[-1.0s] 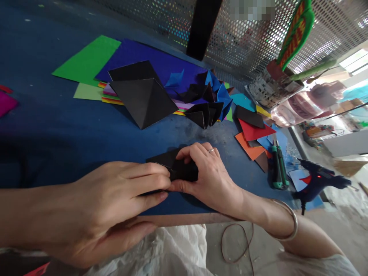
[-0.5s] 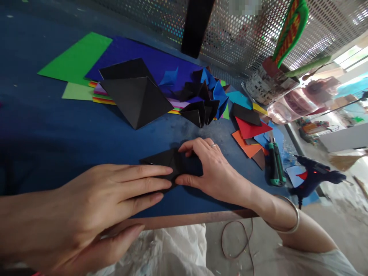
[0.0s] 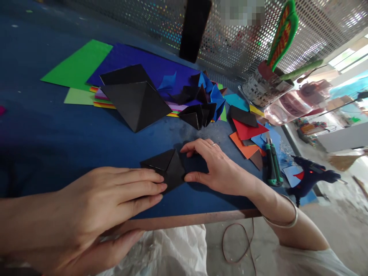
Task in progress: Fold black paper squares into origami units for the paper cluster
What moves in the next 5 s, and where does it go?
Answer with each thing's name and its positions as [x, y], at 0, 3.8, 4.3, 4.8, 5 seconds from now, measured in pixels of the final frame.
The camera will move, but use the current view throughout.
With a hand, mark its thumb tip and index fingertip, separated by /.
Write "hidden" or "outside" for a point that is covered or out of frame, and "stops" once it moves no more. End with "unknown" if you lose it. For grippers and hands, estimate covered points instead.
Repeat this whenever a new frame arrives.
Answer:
folded black paper square: [168, 168] hidden hidden [158, 171] [158, 173]
right hand: [182, 176]/[181, 155] [190, 40]/[199, 42] [195, 35]/[201, 38] [216, 16]/[210, 37] [210, 44]/[205, 45]

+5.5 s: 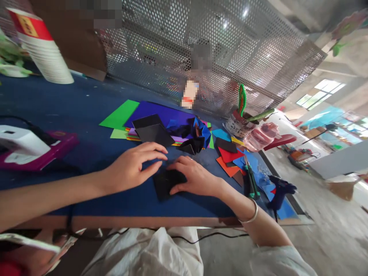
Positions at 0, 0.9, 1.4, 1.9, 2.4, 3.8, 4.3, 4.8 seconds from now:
folded black paper square: [167, 182] [169, 171] [164, 168] [165, 173] [166, 167] [169, 164] [170, 161] [171, 164]
left hand: [160, 160]/[166, 164] [173, 168]/[170, 165] [167, 172]/[164, 172] [166, 176]/[168, 166] [165, 174]/[168, 164] [172, 161]/[167, 160] [170, 162]/[163, 163] [171, 162]/[167, 164]
right hand: [166, 198]/[165, 173] [173, 167]/[177, 168] [175, 165]/[178, 161] [177, 166]/[178, 159] [176, 165]/[179, 156] [179, 161]/[177, 154] [176, 160]/[180, 161] [181, 172]/[180, 164]

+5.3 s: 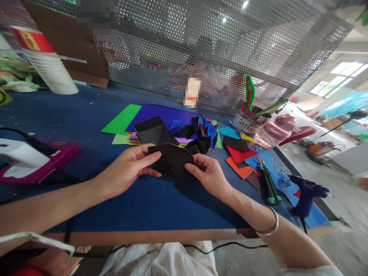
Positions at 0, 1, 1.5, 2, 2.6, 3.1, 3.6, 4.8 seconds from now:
folded black paper square: [172, 159] [168, 179] [174, 190] [174, 179] [173, 175] [177, 173] [176, 175] [173, 177]
left hand: [171, 157]/[166, 157] [150, 172]/[170, 168] [158, 199]/[167, 196] [164, 187]/[156, 197] [165, 173]/[167, 165] [153, 184]/[175, 184] [161, 180]/[171, 186] [155, 176]/[171, 180]
right hand: [182, 165]/[190, 170] [193, 169]/[182, 179] [190, 191]/[185, 193] [185, 178]/[184, 185] [179, 177]/[179, 166] [180, 176]/[178, 168] [175, 182]/[179, 171] [187, 181]/[187, 174]

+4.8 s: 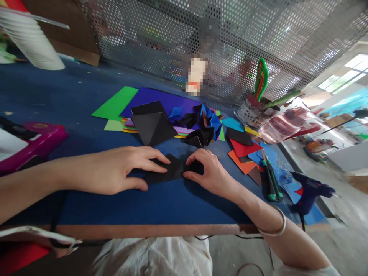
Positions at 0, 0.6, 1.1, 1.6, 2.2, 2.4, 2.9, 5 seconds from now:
folded black paper square: [171, 169] [166, 173] [170, 179] [168, 169] [167, 172] stops
left hand: [151, 168]/[169, 172] [148, 159]/[154, 174] [157, 187]/[167, 189] unknown
right hand: [185, 174]/[186, 167] [181, 179]/[172, 178] [180, 188]/[179, 191] [177, 180]/[178, 178] [171, 171]/[178, 168] [173, 171]/[178, 167] [175, 170]/[178, 167] [180, 176]/[174, 155]

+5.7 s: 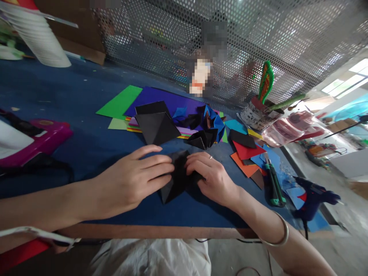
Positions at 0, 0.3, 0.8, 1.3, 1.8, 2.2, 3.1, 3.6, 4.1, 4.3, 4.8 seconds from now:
left hand: [151, 174]/[169, 182] [151, 175]/[167, 182] [153, 175]/[167, 182] [156, 173]/[167, 180] [165, 165]/[165, 165] [165, 166]/[170, 155] [170, 178]/[170, 176] [170, 176]/[156, 191] [167, 181]/[162, 187] [167, 183]/[158, 193] [167, 184]/[160, 189]
right hand: [204, 176]/[188, 179] [189, 183]/[182, 180] [189, 183]/[186, 184] [191, 180]/[184, 180] [186, 169]/[184, 164] [183, 175]/[183, 163] [177, 177]/[181, 181] [182, 171]/[180, 181] [170, 192]/[179, 178] [172, 194]/[181, 179] [174, 189]/[183, 176]

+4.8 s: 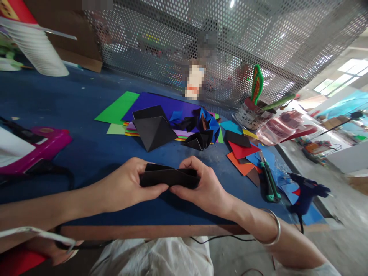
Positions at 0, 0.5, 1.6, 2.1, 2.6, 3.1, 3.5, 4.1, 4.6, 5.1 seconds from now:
folded black paper square: [170, 176] [172, 162] [175, 153] [171, 166] [171, 172] [173, 170] [173, 170] [166, 177] [172, 173] [170, 178]
left hand: [165, 185]/[159, 191] [164, 170]/[155, 174] [165, 151]/[165, 158] [165, 176]/[172, 161] [166, 179]/[173, 153] [166, 170]/[163, 175] [163, 168]/[168, 168] [151, 167]/[166, 162] [167, 170]/[169, 172] [166, 177]/[165, 177]
right hand: [172, 189]/[181, 176] [179, 175]/[190, 163] [189, 164]/[187, 159] [180, 171]/[181, 172] [182, 172]/[193, 175] [181, 171]/[183, 168] [185, 166]/[176, 165] [172, 192]/[167, 166] [180, 171]/[178, 173] [173, 181]/[177, 176]

